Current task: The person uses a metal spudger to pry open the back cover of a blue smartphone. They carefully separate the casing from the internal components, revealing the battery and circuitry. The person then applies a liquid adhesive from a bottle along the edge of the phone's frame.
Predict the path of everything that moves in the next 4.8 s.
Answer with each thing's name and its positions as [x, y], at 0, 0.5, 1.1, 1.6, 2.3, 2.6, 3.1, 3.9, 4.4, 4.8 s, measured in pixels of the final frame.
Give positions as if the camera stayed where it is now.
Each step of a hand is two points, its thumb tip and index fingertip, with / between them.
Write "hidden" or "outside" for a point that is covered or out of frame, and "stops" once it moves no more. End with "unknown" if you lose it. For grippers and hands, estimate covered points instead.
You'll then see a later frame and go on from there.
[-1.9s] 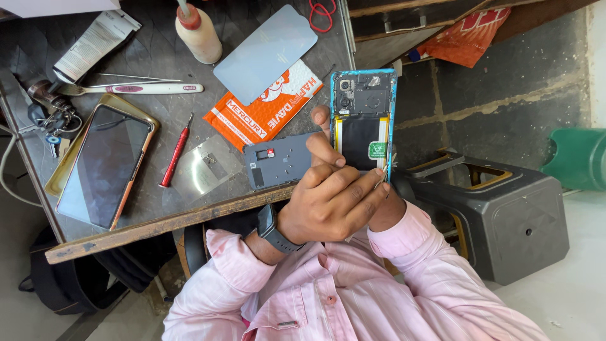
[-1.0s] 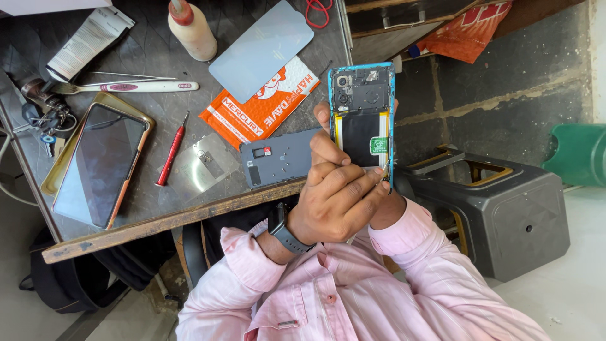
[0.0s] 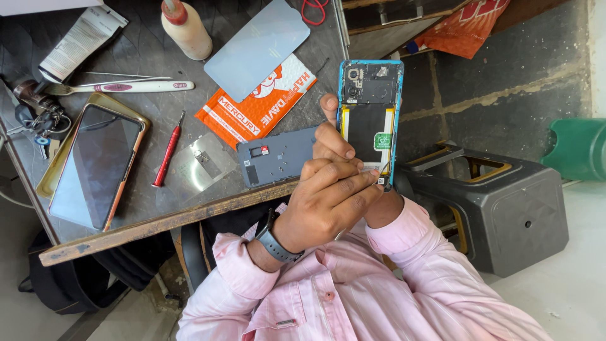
smartphone body with screen and battery: [367, 125] [367, 129] [370, 127] [367, 127] [367, 130] [367, 130] [366, 130] [360, 133] [361, 126] [319, 115]
blue phone frame: [368, 113] [369, 116] [371, 114] [368, 115] [368, 118] [368, 117] [366, 117] [361, 120] [362, 116] [310, 110]
metal spudger: [359, 207] [355, 201] [361, 211] [361, 201] [362, 201] [362, 199] [366, 190] [368, 183] [358, 206] [278, 172]
left hand: [362, 205]/[379, 186] [362, 197]/[376, 177] [360, 211]/[382, 194] [362, 207]/[378, 190] [364, 200]/[382, 184] [366, 201]/[382, 184] [368, 193]/[382, 178] [372, 180]/[386, 159] [366, 198]/[375, 181] [303, 179]/[292, 155]
right hand: [369, 107]/[333, 110] [374, 112]/[333, 116] [374, 115]/[333, 119] [381, 110]/[334, 115] [390, 110]/[332, 118] [377, 117]/[353, 111] [382, 113]/[344, 108] [394, 104]/[332, 104] [399, 108]/[326, 105] [339, 118]/[311, 87]

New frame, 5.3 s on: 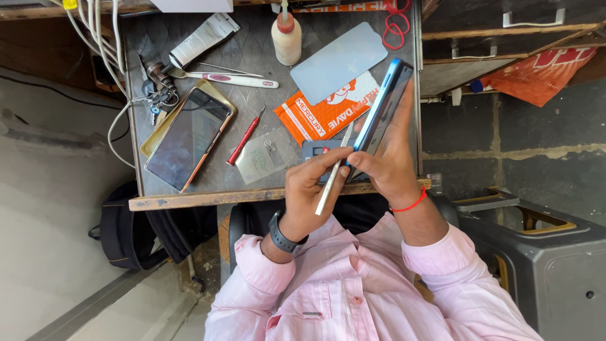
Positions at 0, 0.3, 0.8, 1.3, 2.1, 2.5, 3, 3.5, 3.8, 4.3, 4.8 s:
smartphone body with screen and battery: [383, 120] [374, 125] [377, 125] [375, 123] [350, 132] [343, 133] [341, 135] [331, 136] stops
blue phone frame: [375, 114] [366, 116] [368, 117] [364, 116] [330, 126] [323, 126] [321, 129] [328, 129] stops
metal spudger: [335, 168] [333, 174] [329, 158] [330, 144] [316, 135] [312, 119] [307, 115] [288, 112] stops
left hand: [345, 168]/[347, 150] [339, 171]/[342, 153] [344, 167]/[335, 136] [343, 160]/[345, 122] [328, 149]/[328, 108] [314, 153]/[317, 103] [306, 156]/[316, 99] [295, 145]/[299, 91] [298, 145]/[300, 90] [297, 144]/[299, 91] [302, 143]/[304, 88]
right hand: [351, 155]/[406, 75] [351, 162]/[393, 79] [351, 159]/[399, 85] [350, 161]/[403, 84] [329, 176]/[377, 87] [326, 175]/[372, 92] [323, 173]/[372, 93] [345, 187]/[361, 96] [344, 186]/[362, 95] [343, 190]/[362, 98] [331, 188]/[363, 95]

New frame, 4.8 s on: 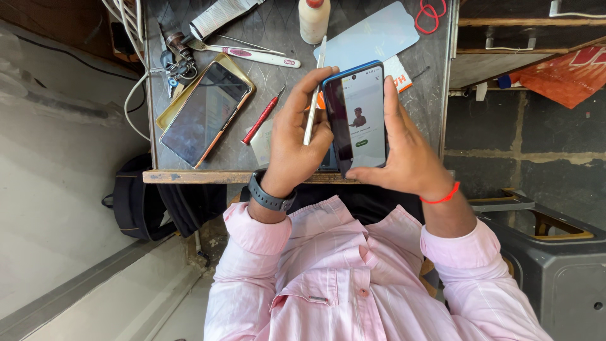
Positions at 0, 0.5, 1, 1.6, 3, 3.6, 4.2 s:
smartphone body with screen and battery: [357, 119] [370, 123] [373, 130] [369, 125] [364, 126] [407, 114] [392, 121]
blue phone frame: [353, 113] [352, 125] [358, 130] [348, 120] [343, 120] [404, 102] [388, 110]
metal spudger: [315, 93] [336, 98] [346, 89] [341, 91] [339, 88] [320, 97] [316, 92]
left hand: [323, 127]/[331, 68] [366, 152]/[346, 78] [363, 158]/[359, 71] [340, 139]/[357, 78] [341, 135]/[355, 83] [340, 95]/[341, 90] [343, 106]/[337, 76]
right hand: [348, 176]/[393, 80] [358, 177]/[392, 79] [370, 180]/[383, 83] [361, 179]/[386, 83] [360, 179]/[384, 84] [452, 135]/[379, 87] [440, 135]/[382, 106]

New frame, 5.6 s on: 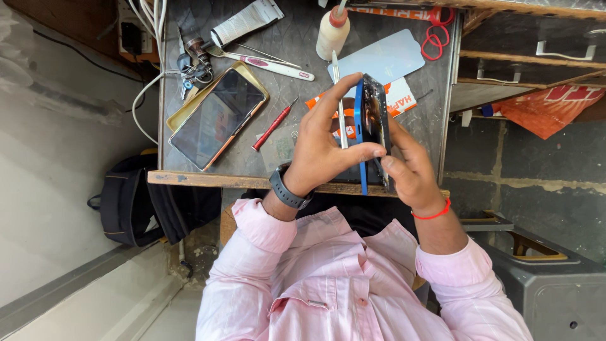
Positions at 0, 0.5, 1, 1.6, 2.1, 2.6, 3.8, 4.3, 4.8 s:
smartphone body with screen and battery: [377, 131] [397, 124] [433, 120] [460, 132] [473, 130] [488, 120] [481, 119] [473, 123] [459, 125]
blue phone frame: [361, 130] [359, 129] [356, 128] [362, 131] [354, 125] [368, 134] [379, 150] stops
metal spudger: [339, 99] [335, 100] [330, 91] [317, 86] [300, 82] [309, 91] [401, 200] [387, 189] [384, 180]
left hand: [384, 153]/[355, 79] [381, 155]/[349, 74] [374, 156]/[342, 76] [373, 165]/[326, 77] [358, 161]/[307, 73] [371, 170]/[314, 82] [405, 205]/[400, 181] [402, 186]/[400, 186] [396, 182]/[395, 178]
right hand: [385, 158]/[375, 112] [412, 149]/[389, 107] [415, 156]/[435, 97] [425, 163]/[469, 108] [440, 160]/[482, 108] [498, 152]/[491, 92] [517, 146]/[475, 98] [511, 147]/[463, 99] [506, 141]/[448, 101]

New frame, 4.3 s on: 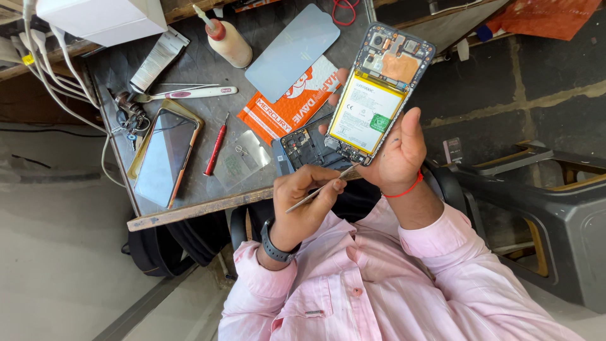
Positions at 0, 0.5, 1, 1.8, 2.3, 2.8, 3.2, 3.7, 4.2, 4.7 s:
smartphone body with screen and battery: [379, 95] [364, 103] [327, 137] [324, 164] [329, 153] [341, 115] [333, 119] [341, 116] [355, 104] [377, 98]
metal spudger: [322, 189] [321, 178] [273, 166] [264, 131] [292, 185] [321, 206] [335, 207] [345, 199] [351, 200] [366, 207]
left hand: [336, 181]/[336, 180] [333, 177]/[334, 172] [304, 154]/[296, 145] [293, 144]/[280, 137] [322, 176]/[299, 167] [335, 205]/[333, 200] [340, 210]/[350, 198] [352, 206]/[357, 192] [352, 207]/[365, 192] [369, 219]/[378, 208]
right hand: [422, 109]/[365, 71] [417, 103]/[347, 80] [370, 136]/[314, 128] [373, 151]/[302, 150] [368, 148]/[312, 141] [385, 99]/[321, 97] [382, 97]/[316, 106] [395, 86]/[321, 98] [419, 90]/[340, 82] [438, 97]/[360, 80]

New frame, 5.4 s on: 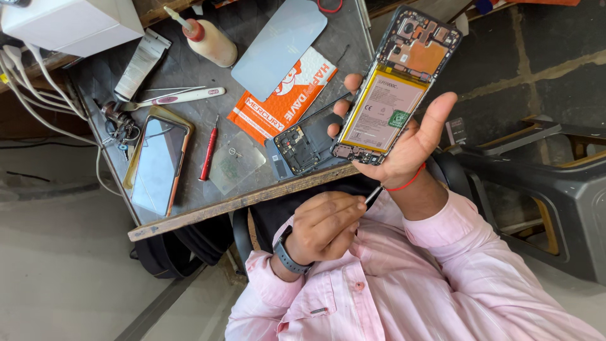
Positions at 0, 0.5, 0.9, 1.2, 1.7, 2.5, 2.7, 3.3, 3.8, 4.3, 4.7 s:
smartphone body with screen and battery: [396, 87] [382, 79] [357, 106] [347, 109] [322, 146] [338, 125] [353, 132] [325, 139] [355, 134] [355, 147] [352, 127]
metal spudger: [365, 204] [231, 172] [228, 176] [216, 180] [266, 170] [215, 174] [214, 175] [250, 148] [263, 165] [265, 176] [221, 169]
left hand: [353, 219]/[359, 206] [239, 178]/[234, 163] [236, 180]/[230, 164] [227, 176]/[222, 169] [273, 178]/[275, 162] [213, 182]/[216, 167] [211, 183]/[214, 169] [251, 155]/[253, 141] [270, 165]/[268, 155] [269, 176]/[268, 168] [227, 171]/[223, 162]
right hand: [455, 97]/[381, 77] [429, 86]/[367, 70] [373, 110]/[353, 70] [340, 120]/[340, 85] [322, 148]/[295, 116] [338, 123]/[317, 100] [368, 115]/[331, 115] [325, 140]/[305, 114] [374, 124]/[339, 115] [381, 130]/[331, 133] [363, 103]/[336, 98]

